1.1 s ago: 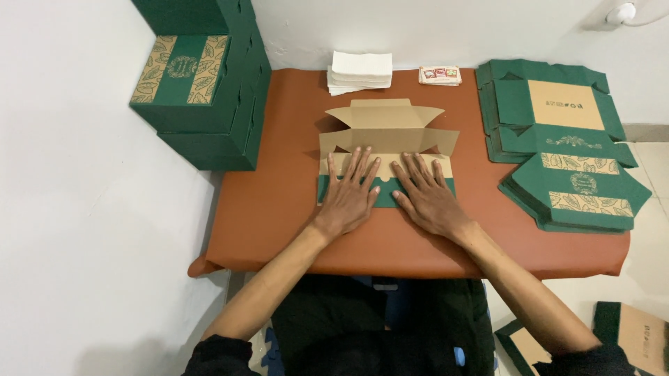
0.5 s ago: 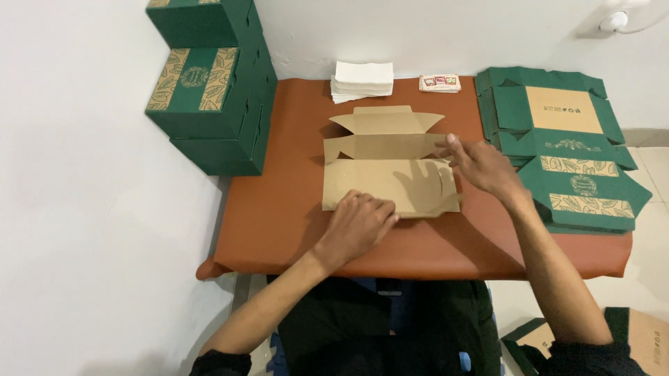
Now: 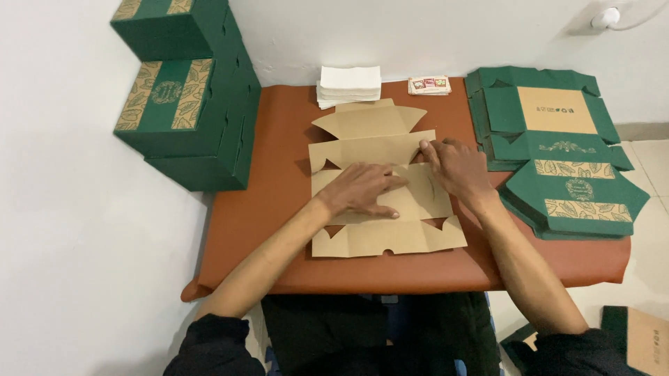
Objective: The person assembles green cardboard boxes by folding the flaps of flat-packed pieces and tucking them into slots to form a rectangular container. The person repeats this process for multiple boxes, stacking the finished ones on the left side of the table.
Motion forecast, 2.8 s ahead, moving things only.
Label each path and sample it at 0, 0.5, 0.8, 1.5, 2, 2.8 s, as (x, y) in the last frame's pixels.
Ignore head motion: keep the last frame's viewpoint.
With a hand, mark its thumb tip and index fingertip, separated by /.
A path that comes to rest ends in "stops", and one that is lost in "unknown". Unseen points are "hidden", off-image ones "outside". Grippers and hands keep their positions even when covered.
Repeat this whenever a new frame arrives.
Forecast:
left hand: (400, 216)/(405, 183) (395, 218)/(403, 181) (392, 204)/(398, 159) (386, 192)/(390, 172) (348, 155)/(343, 161) (345, 175)/(354, 154)
right hand: (422, 140)/(428, 156) (429, 137)/(423, 152) (420, 157)/(412, 148) (406, 212)/(408, 186) (386, 209)/(390, 181) (383, 212)/(387, 179)

